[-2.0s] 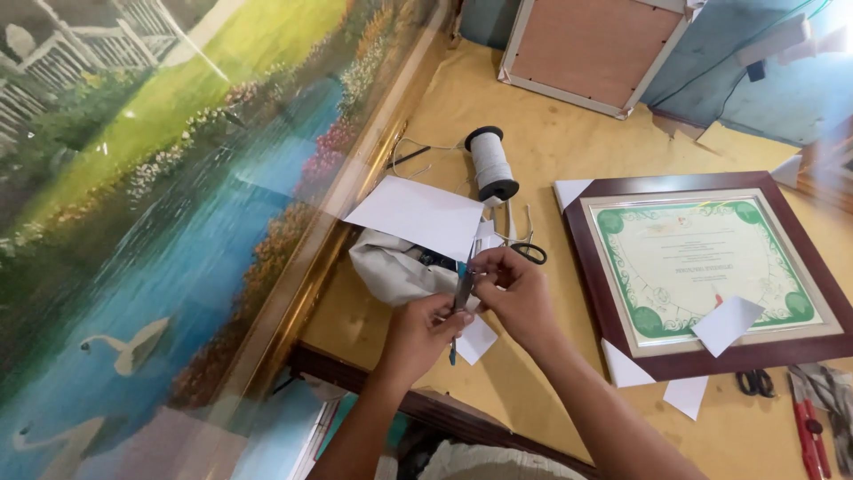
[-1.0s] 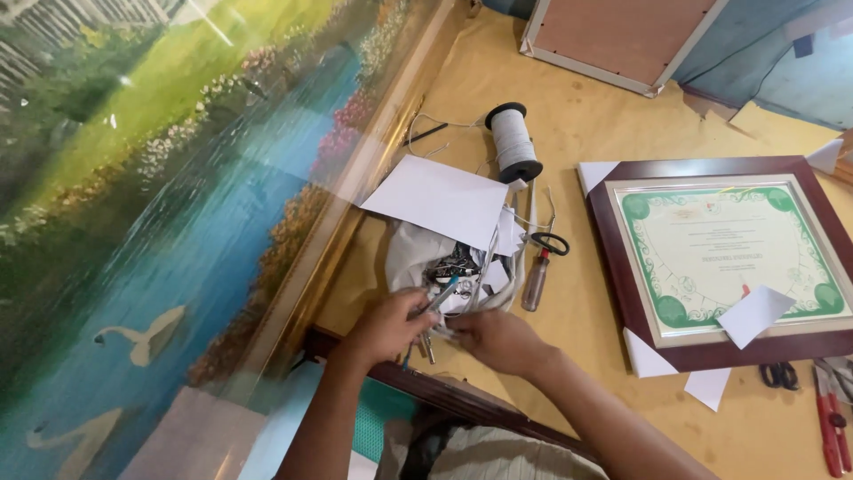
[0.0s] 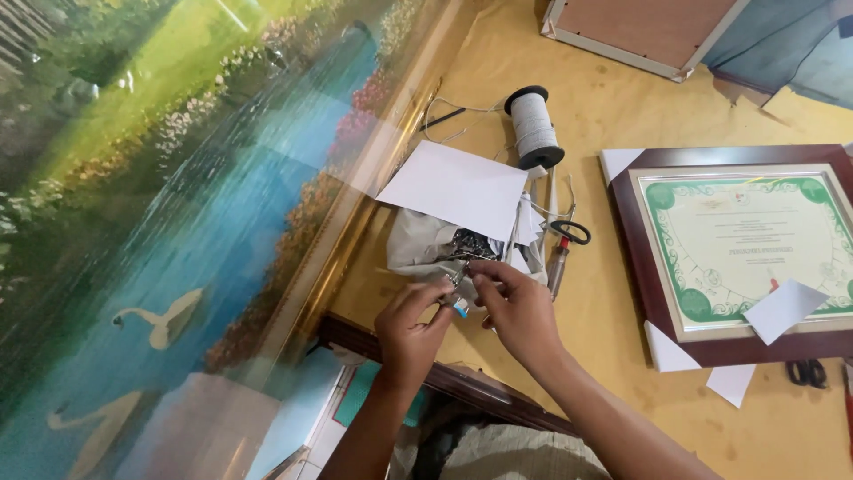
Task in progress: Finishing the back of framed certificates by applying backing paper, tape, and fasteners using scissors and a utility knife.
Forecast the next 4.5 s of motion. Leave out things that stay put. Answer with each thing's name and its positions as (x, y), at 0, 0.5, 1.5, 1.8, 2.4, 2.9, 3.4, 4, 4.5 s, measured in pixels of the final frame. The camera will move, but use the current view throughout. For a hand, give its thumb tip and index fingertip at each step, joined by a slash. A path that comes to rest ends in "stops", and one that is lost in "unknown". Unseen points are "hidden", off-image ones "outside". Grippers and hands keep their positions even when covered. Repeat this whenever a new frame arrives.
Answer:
metal stapler with blue tips: (452, 295) (468, 304) (431, 302) (415, 294) (406, 256) (417, 255) (428, 262) (426, 281) (426, 282)
grey cloth bag of hardware: (456, 249) (456, 249) (455, 268) (457, 266) (465, 267) (464, 266) (470, 270) (461, 273) (461, 277)
left hand: (449, 296)/(452, 284) (460, 302)/(471, 292) (442, 307)/(437, 301) (428, 299)/(418, 294) (418, 254)/(409, 245) (427, 253)/(416, 246) (441, 259)/(432, 253) (436, 281)/(434, 272) (435, 287)/(431, 278)
right hand: (479, 281)/(470, 270) (474, 293)/(471, 289) (495, 291)/(482, 284) (486, 313)/(467, 297) (454, 320)/(440, 286) (467, 328)/(461, 296) (521, 334)/(501, 321) (492, 348)/(466, 330) (488, 336)/(471, 322)

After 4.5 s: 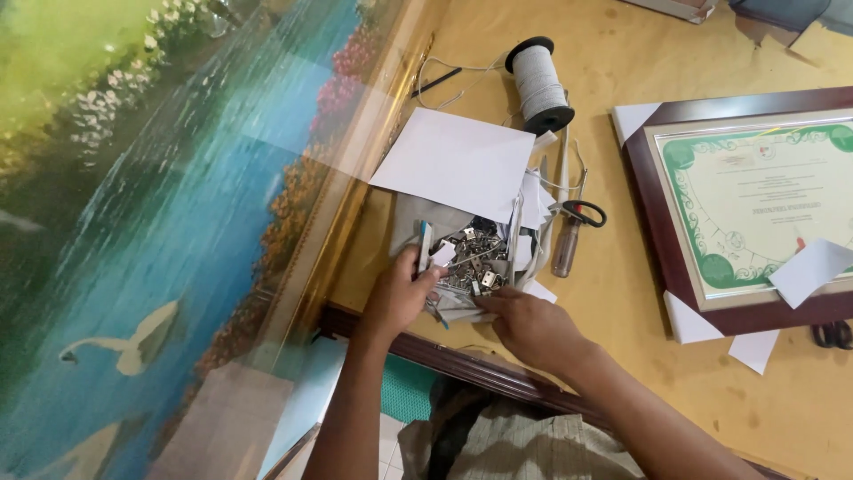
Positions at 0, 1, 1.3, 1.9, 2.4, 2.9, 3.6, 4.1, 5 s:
metal stapler with blue tips: (428, 267) (407, 249) (405, 240) (410, 241) (460, 249) (416, 225) (437, 220) (413, 180) (438, 169)
grey cloth bag of hardware: (467, 259) (464, 246) (456, 252) (465, 242) (462, 246) (459, 246) (464, 253) (465, 239) (465, 246)
large white paper sheet: (456, 163) (456, 163) (456, 163) (456, 163) (456, 163) (456, 163) (456, 163) (463, 138) (465, 132)
left hand: (439, 271)/(433, 261) (418, 251)/(413, 245) (412, 241)/(406, 239) (420, 241)/(413, 235) (470, 252)/(463, 248) (422, 217)/(426, 211) (447, 225)/(452, 215) (424, 169)/(427, 163) (448, 165)/(449, 156)
right hand: (498, 320)/(478, 306) (460, 307)/(448, 262) (497, 275)/(475, 253) (460, 300)/(448, 244) (506, 231)/(499, 229) (488, 220)/(492, 211) (487, 253)/(480, 217) (522, 214)/(502, 199) (489, 211)/(499, 187)

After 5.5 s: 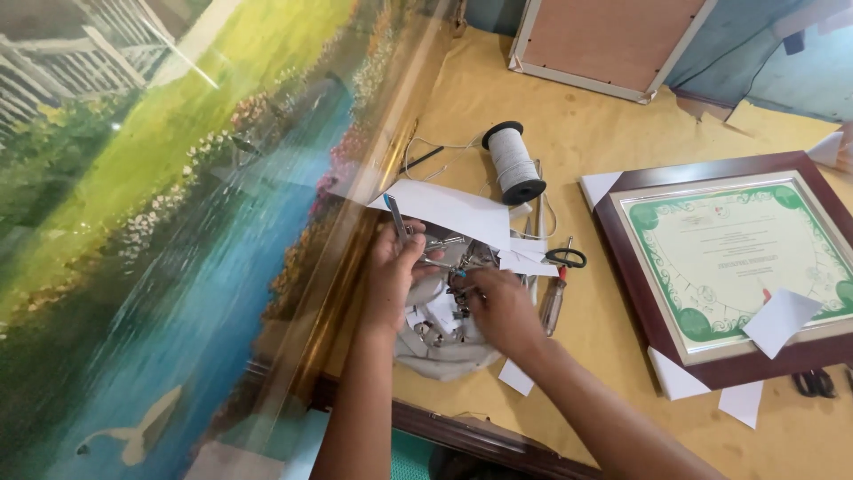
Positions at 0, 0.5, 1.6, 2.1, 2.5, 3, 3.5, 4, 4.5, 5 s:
metal stapler with blue tips: (412, 244) (412, 235) (450, 296) (424, 287) (447, 296) (427, 293) (421, 311) (453, 314) (436, 323) (439, 319)
grey cloth bag of hardware: (450, 313) (465, 297) (457, 325) (467, 320) (457, 324) (463, 324) (465, 312) (469, 316) (470, 313) (461, 313)
left hand: (421, 234)/(420, 225) (423, 226)/(421, 216) (456, 292)/(459, 287) (432, 277)/(429, 274) (453, 289)/(454, 285) (431, 284)/(429, 280) (428, 306)/(422, 302) (457, 302)/(466, 302) (431, 311)/(443, 319) (429, 307)/(445, 320)
right hand: (470, 296)/(458, 283) (523, 260)/(525, 231) (486, 357)/(480, 356) (503, 357)/(509, 331) (484, 368)/(479, 358) (502, 362)/(496, 355) (482, 274)/(479, 262) (531, 366)/(507, 350) (526, 326)/(519, 305) (508, 320)/(512, 309)

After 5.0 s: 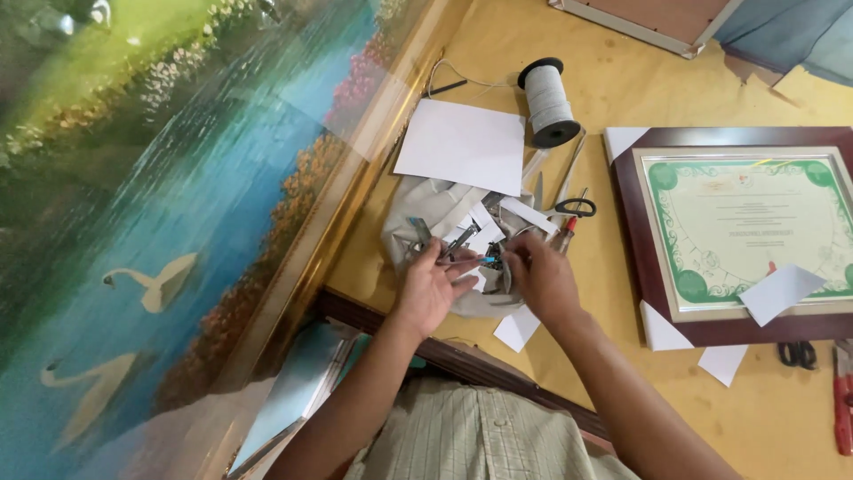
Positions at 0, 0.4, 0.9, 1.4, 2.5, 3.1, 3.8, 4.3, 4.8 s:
metal stapler with blue tips: (439, 249) (429, 253) (418, 254) (423, 254) (429, 248) (426, 249) (434, 244) (454, 247) (461, 245)
small strip of staples: hidden hidden hidden hidden hidden (492, 247) (498, 249) (497, 223) (473, 245)
left hand: (430, 237)/(444, 251) (418, 243)/(434, 255) (406, 239)/(422, 250) (412, 241)/(426, 253) (416, 233)/(427, 245) (413, 233)/(424, 246) (432, 235)/(437, 238) (454, 246)/(455, 251) (460, 259)/(462, 249)
right hand: (506, 259)/(510, 249) (491, 305)/(483, 295) (498, 281)/(493, 273) (501, 274)/(498, 266) (505, 254)/(497, 248) (500, 253)/(492, 247) (508, 261)/(500, 248) (510, 237)/(500, 224) (475, 253)/(473, 238)

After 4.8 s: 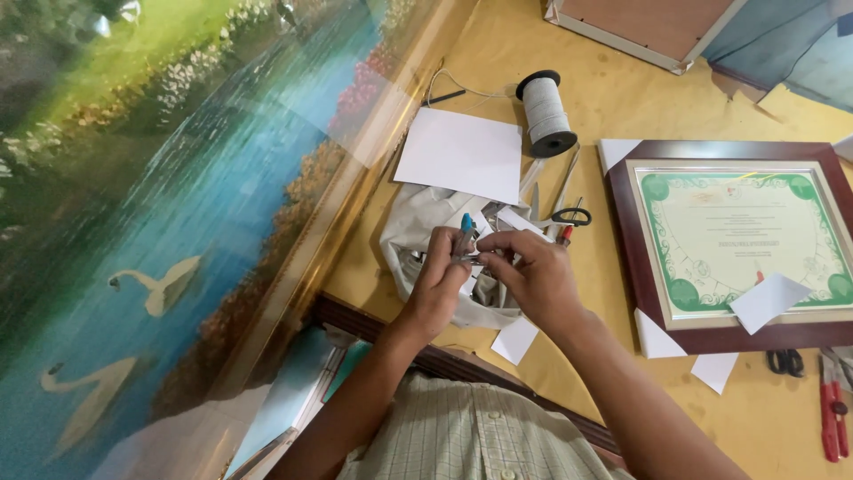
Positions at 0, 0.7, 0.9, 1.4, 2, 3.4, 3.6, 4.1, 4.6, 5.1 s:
metal stapler with blue tips: (467, 249) (480, 248) (486, 250) (491, 253) (487, 258) (488, 261) (496, 255) (486, 258) (474, 263) (515, 264)
left hand: (465, 264)/(467, 254) (479, 267)/(477, 256) (482, 269)/(479, 259) (484, 274)/(480, 264) (484, 280)/(479, 267) (481, 275)/(480, 261) (480, 267)/(488, 249) (490, 274)/(488, 260) (476, 271)/(470, 261) (508, 282)/(500, 263)
right hand: (481, 258)/(479, 242) (489, 255)/(485, 249) (490, 257)/(492, 246) (490, 262)/(505, 239) (488, 269)/(486, 264) (532, 254)/(524, 240) (536, 231)/(505, 253) (496, 248)/(493, 271) (509, 268)/(496, 266) (552, 275)/(517, 270)

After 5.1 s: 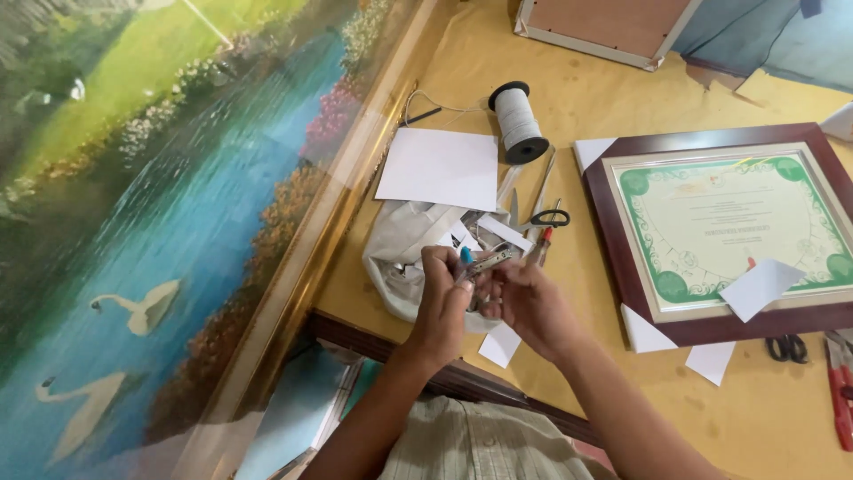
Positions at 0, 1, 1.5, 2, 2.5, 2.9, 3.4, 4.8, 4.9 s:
metal stapler with blue tips: (475, 267) (766, 390) outside outside outside outside outside outside outside
green certificate in dark wood frame: (724, 231) (724, 231) (724, 231) (724, 231) (695, 250) (712, 252) (785, 243) (849, 182) (843, 185)
white paper strip: (760, 289) (760, 289) (764, 296) outside outside outside outside outside outside
left hand: (467, 285)/(459, 267) (679, 392)/(666, 360) (783, 392)/(767, 367) outside/(852, 237) (771, 154)/(766, 134) (794, 170)/(774, 142) outside outside outside
right hand: (511, 275)/(479, 273) (771, 360)/(777, 370) (838, 322)/(819, 316) outside outside outside outside outside outside

